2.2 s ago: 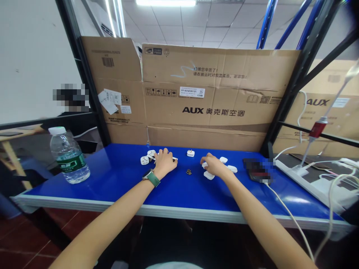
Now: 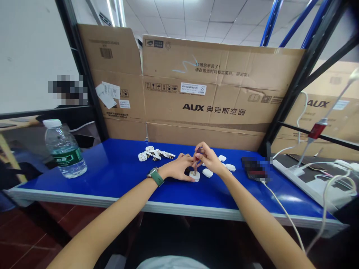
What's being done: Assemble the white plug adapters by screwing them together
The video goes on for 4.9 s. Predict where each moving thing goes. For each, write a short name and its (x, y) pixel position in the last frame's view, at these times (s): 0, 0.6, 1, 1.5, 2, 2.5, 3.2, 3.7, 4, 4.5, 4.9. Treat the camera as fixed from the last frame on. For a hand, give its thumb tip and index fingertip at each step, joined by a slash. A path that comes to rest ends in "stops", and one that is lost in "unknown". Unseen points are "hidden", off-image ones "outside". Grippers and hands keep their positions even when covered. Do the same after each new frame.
right hand: (196, 153)/(197, 151) (196, 156)/(197, 154) (197, 157)/(199, 155) (197, 156)/(199, 156) (198, 156)/(198, 158) (197, 155)/(195, 157) (196, 156)/(189, 148) (197, 156)/(196, 155) (198, 154)/(192, 152) (198, 153)/(194, 151) (197, 154)/(192, 148)

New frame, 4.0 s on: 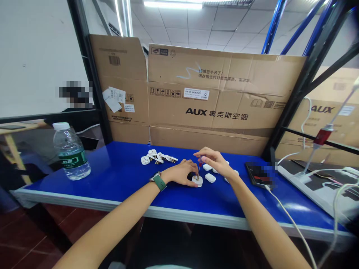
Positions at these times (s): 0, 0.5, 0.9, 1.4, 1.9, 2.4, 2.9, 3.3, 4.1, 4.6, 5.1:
right hand: (201, 158)/(195, 156) (201, 157)/(197, 155) (200, 159)/(195, 152) (200, 157)/(198, 153) (199, 160)/(197, 156) (199, 158)/(199, 156) (199, 158)/(195, 152) (198, 160)/(197, 155) (199, 158)/(199, 154) stops

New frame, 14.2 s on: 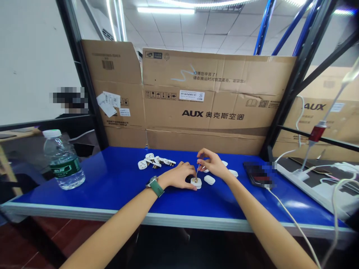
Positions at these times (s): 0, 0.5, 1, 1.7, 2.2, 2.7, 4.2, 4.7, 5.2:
small red-handled screwdriver: (198, 168) (199, 168) (205, 163) hidden hidden hidden hidden hidden hidden
white plug adapter: (196, 183) (196, 183) (196, 180) (193, 167) (193, 164) (196, 161) (198, 169) hidden hidden
left hand: (197, 191)/(196, 182) (197, 191)/(196, 182) (197, 187)/(196, 178) (193, 178)/(192, 164) (193, 175)/(193, 161) (194, 168)/(196, 157) (180, 166)/(179, 162) (172, 163)/(172, 161) (186, 163)/(190, 162)
right hand: (197, 161)/(199, 157) (197, 161)/(198, 158) (203, 157)/(199, 153) (196, 171)/(196, 169) (196, 166)/(196, 165) (198, 160)/(200, 163) (198, 173)/(194, 166) (197, 170)/(196, 169) (205, 166)/(196, 159)

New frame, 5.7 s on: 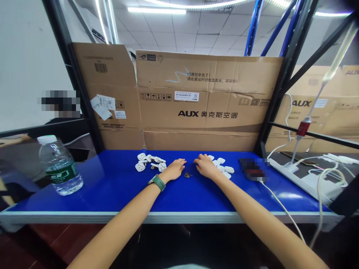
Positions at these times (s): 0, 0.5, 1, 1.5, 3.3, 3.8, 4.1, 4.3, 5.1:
right hand: (198, 166)/(195, 164) (188, 161)/(181, 156) (186, 161)/(180, 157) (183, 157)/(178, 158) (181, 161)/(179, 159) (181, 162)/(179, 159) (182, 162)/(179, 159) (181, 162)/(179, 159) (211, 158)/(209, 157)

